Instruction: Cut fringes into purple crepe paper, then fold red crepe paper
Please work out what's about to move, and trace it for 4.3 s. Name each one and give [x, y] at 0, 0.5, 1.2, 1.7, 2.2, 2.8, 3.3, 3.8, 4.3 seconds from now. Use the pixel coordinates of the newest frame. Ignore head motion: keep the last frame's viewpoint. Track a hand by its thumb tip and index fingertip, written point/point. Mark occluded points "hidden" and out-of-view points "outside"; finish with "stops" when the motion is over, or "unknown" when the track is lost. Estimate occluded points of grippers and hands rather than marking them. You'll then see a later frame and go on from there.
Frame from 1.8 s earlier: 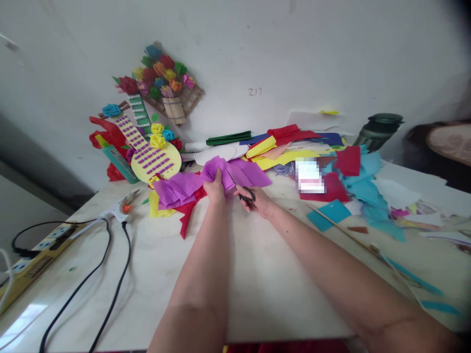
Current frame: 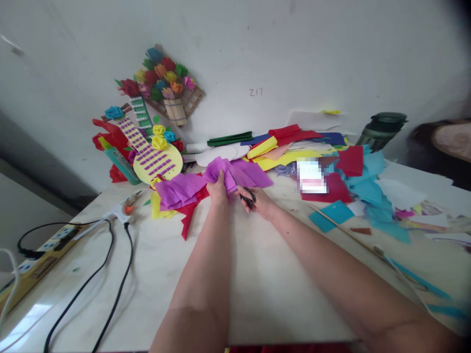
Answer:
black-handled scissors: [241, 191] [241, 190] [242, 192] [243, 193] [251, 192] [255, 187] [263, 188] stops
right hand: [236, 187]/[235, 195] [236, 187]/[237, 195] [234, 191]/[241, 198] [236, 189]/[244, 195] [249, 191]/[250, 198] [254, 189]/[259, 188] [228, 175]/[234, 189] [230, 183]/[232, 188] [232, 184]/[235, 191]

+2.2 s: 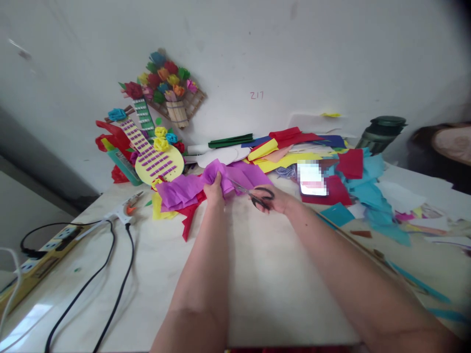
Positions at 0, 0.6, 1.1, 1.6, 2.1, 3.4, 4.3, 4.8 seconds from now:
black-handled scissors: [252, 194] [255, 189] [263, 190] [263, 190] [263, 190] [263, 190] [257, 187] [254, 185]
right hand: [249, 193]/[250, 200] [254, 191]/[259, 190] [229, 177]/[234, 190] [231, 185]/[233, 190] [233, 186]/[236, 193] [232, 191]/[234, 198] [234, 180]/[241, 187] [252, 194]/[253, 190]

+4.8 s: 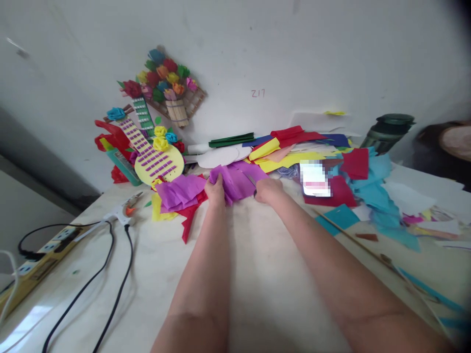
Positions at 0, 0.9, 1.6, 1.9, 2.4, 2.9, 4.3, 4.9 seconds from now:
black-handled scissors: [255, 186] [252, 179] [259, 187] [258, 187] [244, 189] stops
right hand: [253, 195]/[254, 191] [250, 186]/[250, 185] [253, 184]/[255, 193] [251, 184]/[255, 194] [239, 185]/[243, 196] [236, 185]/[241, 194] [233, 190]/[241, 191] [237, 186]/[244, 190]

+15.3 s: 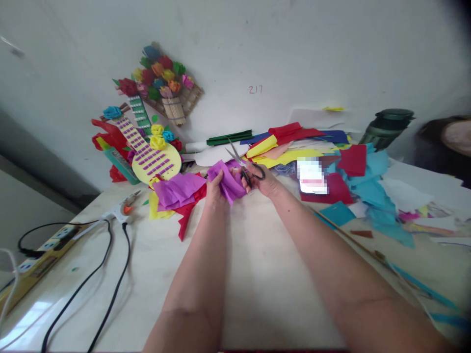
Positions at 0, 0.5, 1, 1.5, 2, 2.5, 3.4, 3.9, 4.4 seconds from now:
black-handled scissors: [244, 167] [264, 173] [270, 179] [276, 185] stops
large purple crepe paper sheet: [227, 181] [227, 180] [229, 180] [232, 177] [231, 174] [231, 171] [181, 176] [181, 182] [192, 185]
left hand: [224, 170]/[225, 169] [215, 170]/[217, 169] [224, 169]/[224, 166] [234, 176]/[229, 173] [226, 170]/[224, 169] [226, 173]/[226, 173] [171, 171]/[172, 172] [170, 177]/[165, 170] [193, 163]/[191, 161]
right hand: [246, 162]/[238, 172] [263, 177]/[268, 175] [236, 175]/[243, 185] [243, 171]/[244, 176] [247, 169]/[247, 174] [247, 169]/[250, 176] [248, 171]/[246, 178] [249, 172]/[249, 179] [261, 168]/[259, 170]

